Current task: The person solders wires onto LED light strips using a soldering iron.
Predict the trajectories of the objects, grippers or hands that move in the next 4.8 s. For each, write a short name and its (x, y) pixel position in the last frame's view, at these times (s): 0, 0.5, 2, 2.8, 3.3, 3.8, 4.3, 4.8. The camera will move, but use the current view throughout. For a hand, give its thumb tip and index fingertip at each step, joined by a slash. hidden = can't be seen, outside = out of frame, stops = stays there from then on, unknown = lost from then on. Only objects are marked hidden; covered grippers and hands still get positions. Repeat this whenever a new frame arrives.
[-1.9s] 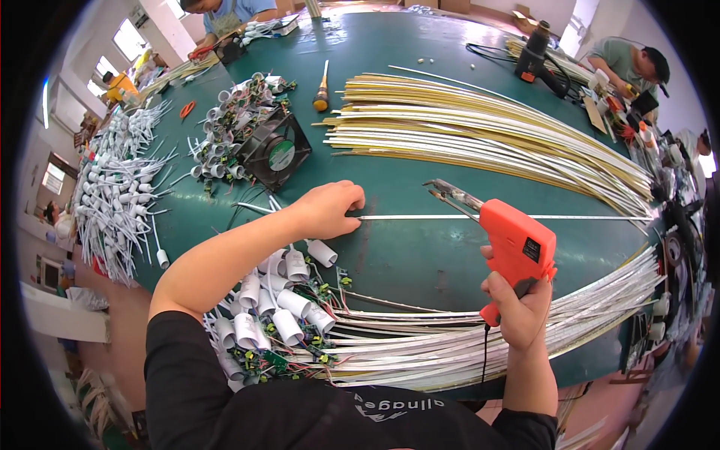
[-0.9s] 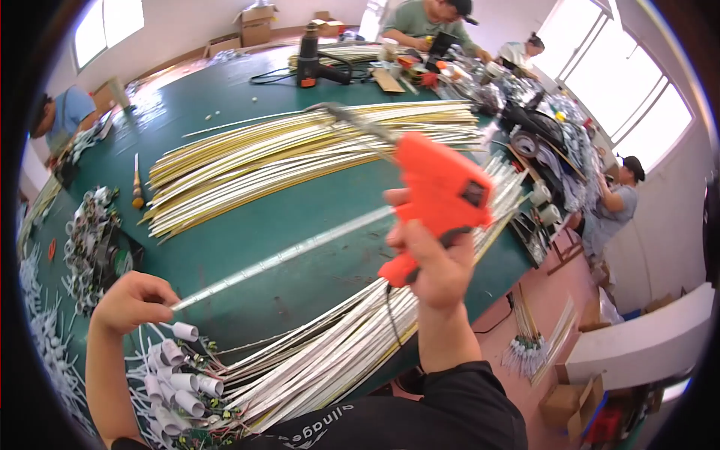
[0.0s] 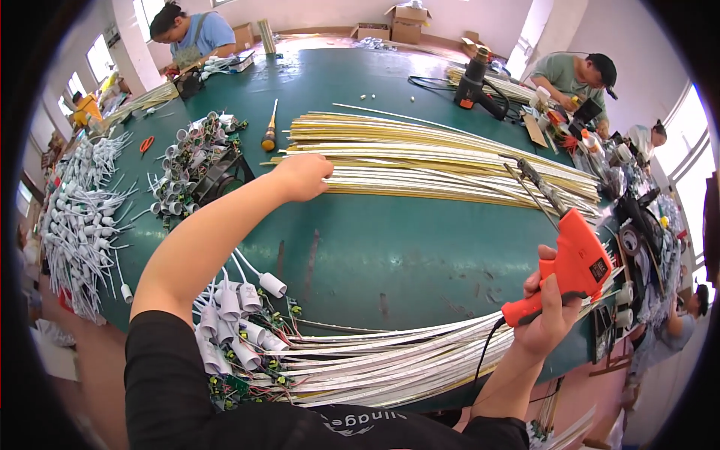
orange soldering gun: (577, 259) (574, 259) (573, 257) (565, 252) (560, 251) (561, 253) (546, 249) (547, 246)
white LED strip: hidden (472, 195) (424, 267) (432, 236) (440, 239) (419, 241) stops
white end cap with wired circuit board: hidden hidden hidden hidden hidden hidden (163, 218) (189, 247)
left hand: (323, 185)/(321, 180) (321, 193)/(315, 195) (289, 248)/(290, 251) (306, 252)/(309, 253) (321, 252)/(313, 248) (283, 275)/(272, 267) (165, 231)/(174, 221) (194, 249)/(186, 238)
right hand: (552, 276)/(564, 245) (544, 276)/(559, 245) (550, 276)/(559, 246) (543, 273)/(551, 243) (538, 271)/(546, 243) (543, 267)/(552, 239) (525, 266)/(534, 239) (529, 266)/(533, 240)

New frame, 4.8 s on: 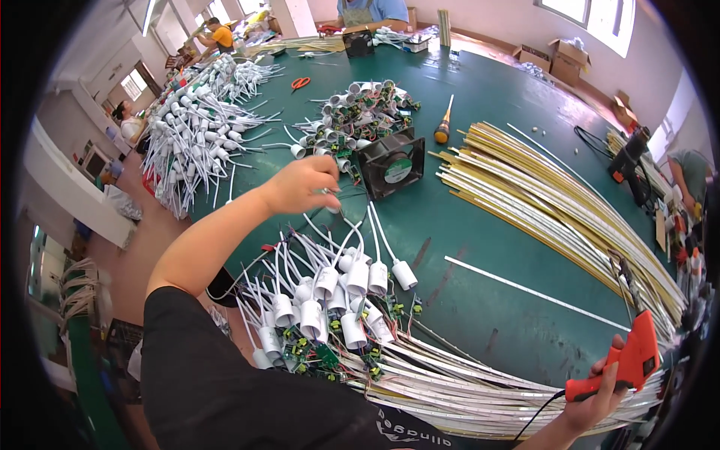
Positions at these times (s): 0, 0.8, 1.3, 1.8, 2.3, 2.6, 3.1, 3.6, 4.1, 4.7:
orange soldering gun: (636, 354) (631, 356) (584, 329) (525, 312) (506, 305) (503, 305) (501, 307) (517, 307) stops
left hand: (335, 205)/(330, 190) (431, 260)/(431, 262) (442, 255)/(435, 258) stops
right hand: (616, 365)/(628, 343) (609, 367)/(625, 344) (557, 350)/(575, 323) (499, 340)/(516, 308) (487, 331)/(497, 311) (483, 330)/(495, 310) (481, 333)/(495, 314) (491, 335)/(505, 312) (502, 338)/(517, 308) (497, 336)/(512, 313)

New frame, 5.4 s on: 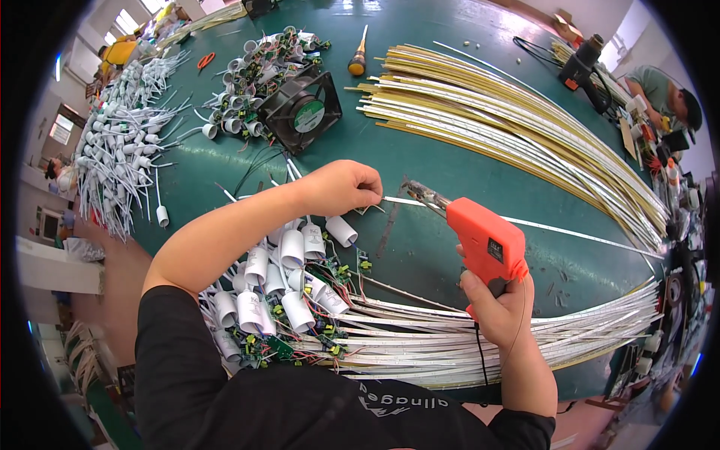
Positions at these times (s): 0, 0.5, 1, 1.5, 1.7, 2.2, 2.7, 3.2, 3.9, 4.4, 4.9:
orange soldering gun: (486, 240) (478, 242) (476, 241) (467, 237) (463, 237) (465, 239) (487, 238) (487, 237) (485, 237) (472, 239) (466, 239)
right hand: (464, 278)/(478, 248) (458, 278)/(472, 248) (457, 277)/(468, 246) (449, 273)/(460, 242) (447, 273)/(458, 245) (449, 275)/(461, 245) (468, 275)/(475, 241) (466, 274)/(476, 241) (464, 273)/(477, 243) (454, 276)/(464, 246) (449, 275)/(462, 249)

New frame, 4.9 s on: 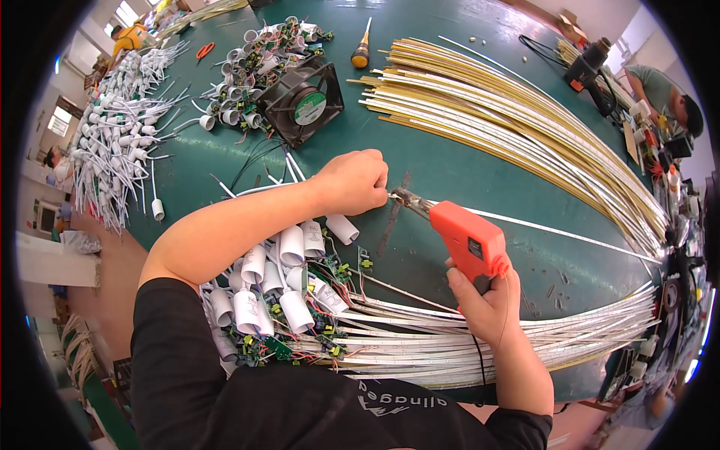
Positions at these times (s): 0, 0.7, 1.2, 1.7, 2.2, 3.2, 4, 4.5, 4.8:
orange soldering gun: (468, 240) (465, 241) (471, 241) (462, 240) (537, 250) (566, 269) (634, 298) (654, 317) (649, 306)
white LED strip: (520, 223) (520, 223) (520, 223) (520, 223) (520, 223) (522, 221) (550, 256) (494, 312) (469, 297)
white end cap with wired circuit board: hidden hidden hidden hidden hidden hidden hidden (309, 248) (344, 230)
right hand: (450, 276)/(463, 249) (448, 276)/(462, 245) (451, 278)/(465, 247) (447, 277)/(463, 241) (511, 288)/(525, 247) (540, 295)/(556, 258) (602, 316)/(618, 284) (628, 328)/(648, 299) (624, 319)/(641, 289)

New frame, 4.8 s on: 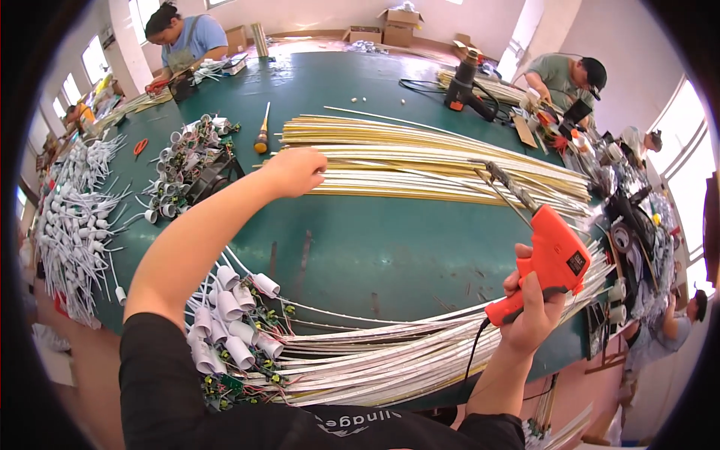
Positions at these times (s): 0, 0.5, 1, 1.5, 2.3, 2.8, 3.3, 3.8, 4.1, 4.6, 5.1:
orange soldering gun: (556, 253) (546, 248) (549, 248) (548, 249) (547, 248) (542, 248) (538, 246) (532, 247) (529, 251) (438, 263) (447, 260)
white LED strip: hidden hidden (396, 217) (403, 217) (421, 247) (416, 250) (462, 247) stops
white end cap with wired circuit board: hidden hidden hidden hidden hidden hidden (190, 198) (160, 214) (168, 200) (369, 272) (383, 290)
left hand: (320, 181)/(316, 174) (332, 167)/(336, 161) (302, 249)/(311, 231) (267, 240)/(272, 243) (293, 251)/(296, 252) (310, 256)/(294, 247) (186, 212)/(189, 202) (160, 213)/(158, 202) (173, 199)/(171, 182) (369, 282)/(381, 266) (394, 283)/(404, 277)
right hand: (531, 275)/(542, 244) (524, 268)/(534, 241) (527, 267)/(535, 241) (525, 269)/(534, 243) (526, 269)/(534, 241) (523, 266)/(529, 240) (520, 264)/(524, 241) (512, 266)/(520, 239) (526, 279)/(502, 255) (396, 299)/(414, 265) (406, 288)/(425, 261)

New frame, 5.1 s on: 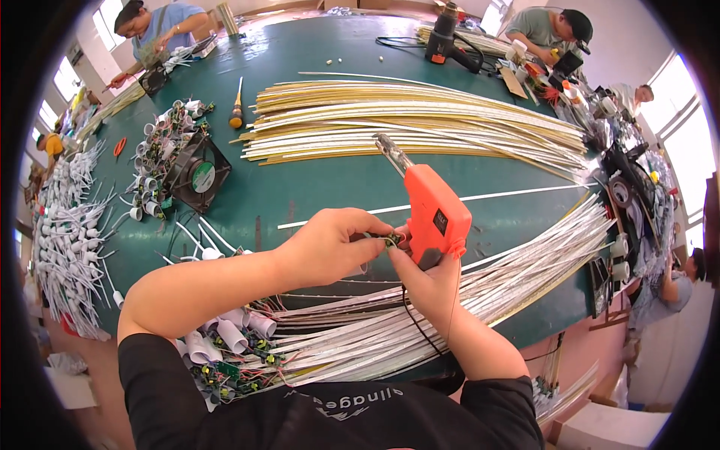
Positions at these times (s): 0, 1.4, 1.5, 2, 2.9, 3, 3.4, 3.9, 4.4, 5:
orange soldering gun: (435, 216) (448, 210) (472, 209) (494, 201) (438, 222) (440, 219) (431, 221) (479, 215) (492, 211) (478, 208)
white end cap with wired circuit board: (369, 254) (364, 266) (362, 273) (343, 268) (339, 269) (339, 269) (328, 262) hidden hidden hidden
left hand: (379, 246)/(390, 238) (397, 250)/(404, 230) (403, 256)/(417, 238) (384, 243)/(386, 243) (378, 240)/(378, 243) (380, 239)/(377, 243) (370, 226)/(362, 233) (219, 242)/(208, 239) (253, 240)/(247, 237) (265, 258)/(257, 256)
right hand: (394, 250)/(411, 218) (409, 242)/(418, 224) (420, 243)/(435, 222) (446, 229)/(460, 217) (406, 249)/(414, 229) (408, 246)/(417, 227) (397, 252)/(406, 231) (428, 246)/(439, 218) (444, 239)/(454, 216) (436, 236)/(446, 212)

